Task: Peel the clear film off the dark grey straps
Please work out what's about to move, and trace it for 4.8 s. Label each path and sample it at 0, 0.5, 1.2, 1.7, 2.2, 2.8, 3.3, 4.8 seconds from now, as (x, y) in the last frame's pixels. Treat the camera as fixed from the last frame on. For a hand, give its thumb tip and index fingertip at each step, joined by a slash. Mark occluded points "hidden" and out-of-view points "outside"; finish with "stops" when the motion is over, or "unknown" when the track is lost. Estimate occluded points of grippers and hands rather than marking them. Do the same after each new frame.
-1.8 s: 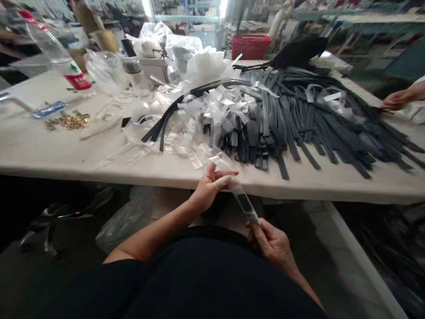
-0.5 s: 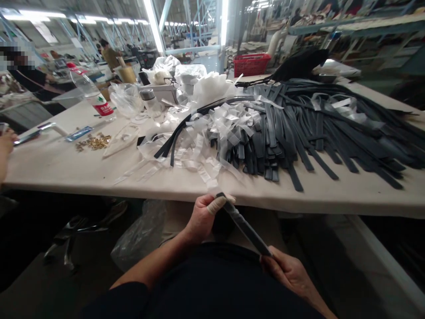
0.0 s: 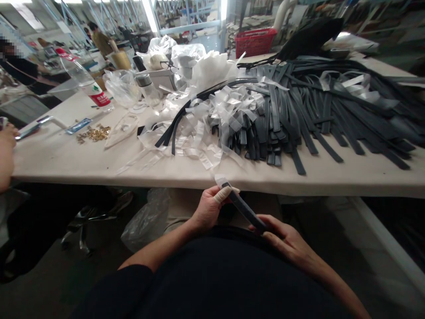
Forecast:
dark grey strap: (249, 214) (245, 208) (258, 220) (278, 232) (302, 224) (275, 201) (250, 185) (250, 192)
clear film sleeve: (232, 195) (227, 191) (229, 194) (237, 200) (274, 189) (248, 157) (252, 186) (252, 194)
left hand: (231, 188)/(236, 191) (210, 173)/(220, 172) (200, 169)/(205, 165) (202, 169)/(204, 166) (172, 168)/(173, 163) (177, 138)/(179, 132) (248, 176)/(252, 179) (253, 186)/(257, 187)
right hand: (262, 232)/(250, 221) (253, 215)/(246, 221) (265, 225)/(259, 233) (288, 242)/(283, 252) (309, 231)/(299, 239) (274, 197)/(264, 202) (253, 191)/(247, 197) (255, 197)/(253, 208)

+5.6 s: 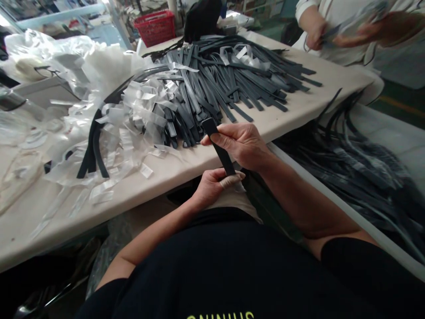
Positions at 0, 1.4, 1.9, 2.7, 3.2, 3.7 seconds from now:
clear film sleeve: hidden hidden hidden (158, 182) (168, 172) (186, 158)
left hand: (243, 177)/(244, 176) (203, 186)/(209, 186) (125, 186)/(122, 179) (155, 190)/(157, 193) (168, 180)/(168, 170) (184, 186)/(191, 182)

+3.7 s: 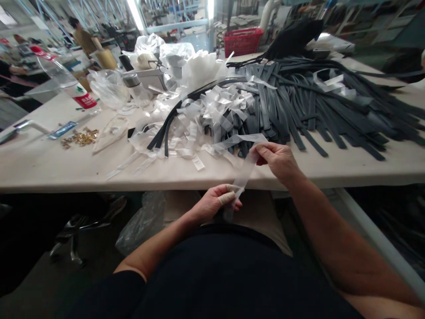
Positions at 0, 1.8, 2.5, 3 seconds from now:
dark grey strap: hidden (286, 151) (288, 147) (289, 143)
clear film sleeve: (247, 168) (251, 191) (248, 198) (247, 196)
left hand: (238, 194)/(240, 193) (257, 190)/(258, 195) (253, 193)/(253, 198) (250, 191)/(252, 197)
right hand: (253, 146)/(251, 152) (280, 161)/(289, 159) (288, 157)/(295, 157) (291, 150)/(297, 153)

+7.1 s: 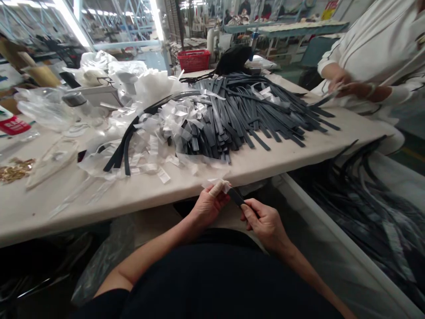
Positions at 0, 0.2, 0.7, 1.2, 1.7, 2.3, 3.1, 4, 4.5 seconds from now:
dark grey strap: (239, 200) (240, 203) (263, 218) (330, 274) (305, 248) (299, 234) (298, 233) (315, 244) (286, 222)
clear film sleeve: (220, 185) (221, 187) (243, 197) (267, 216) (273, 213) (270, 204) (275, 212) (291, 223) (278, 212)
left hand: (223, 181)/(225, 183) (226, 184)/(227, 186) (260, 205)/(259, 205) (341, 260)/(324, 261) (286, 214)/(280, 218) (285, 218)/(284, 222) (273, 208)/(271, 212) (269, 206)/(268, 212) (272, 204)/(282, 217)
right hand: (242, 206)/(241, 213) (243, 209)/(243, 218) (264, 220)/(263, 233) (337, 275)/(329, 266) (325, 264)/(322, 243) (307, 240)/(306, 222) (314, 240)/(310, 224) (328, 259)/(322, 248) (288, 228)/(280, 224)

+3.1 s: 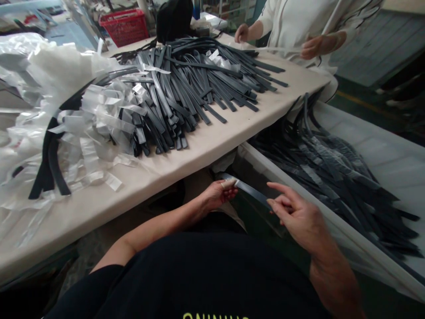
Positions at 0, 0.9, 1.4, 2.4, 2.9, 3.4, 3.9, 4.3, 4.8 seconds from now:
dark grey strap: (258, 196) (269, 203) (246, 190) (263, 215) (249, 194) (288, 244) (324, 276) (238, 231) (194, 214)
clear film sleeve: (238, 183) (249, 190) (239, 183) (243, 196) (241, 191) (272, 231) (328, 276) (240, 231) (192, 215)
left hand: (237, 179)/(236, 183) (233, 178)/(233, 184) (234, 176)/(243, 186) (230, 178)/(240, 181) (239, 185)/(245, 190) (225, 174)/(235, 178) (256, 208)/(259, 213) (228, 191)/(233, 186) (189, 175)/(194, 183)
right hand: (268, 199)/(266, 185) (276, 215)/(268, 208) (247, 196)/(240, 194) (270, 231)/(262, 223) (249, 199)/(241, 195) unknown

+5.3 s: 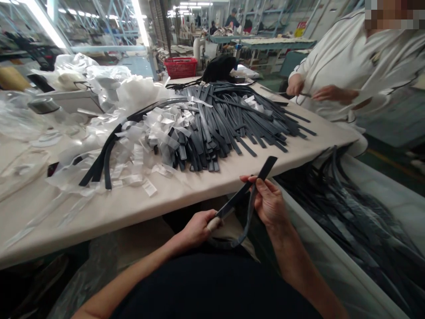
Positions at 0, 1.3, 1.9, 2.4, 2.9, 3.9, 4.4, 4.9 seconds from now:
dark grey strap: (236, 241) (293, 249) (362, 240) (357, 269) (377, 282) hidden hidden hidden
clear film sleeve: (236, 242) (289, 266) (362, 240) (350, 264) (371, 278) hidden hidden hidden
left hand: (222, 220)/(223, 226) (307, 249)/(293, 250) (303, 178)/(295, 185) (275, 217)/(267, 212) (196, 214)/(195, 214) (196, 218)/(196, 216) (168, 210)/(165, 196) (161, 206)/(164, 205)
right hand: (258, 179)/(252, 179) (315, 231)/(294, 223) outside outside outside unknown

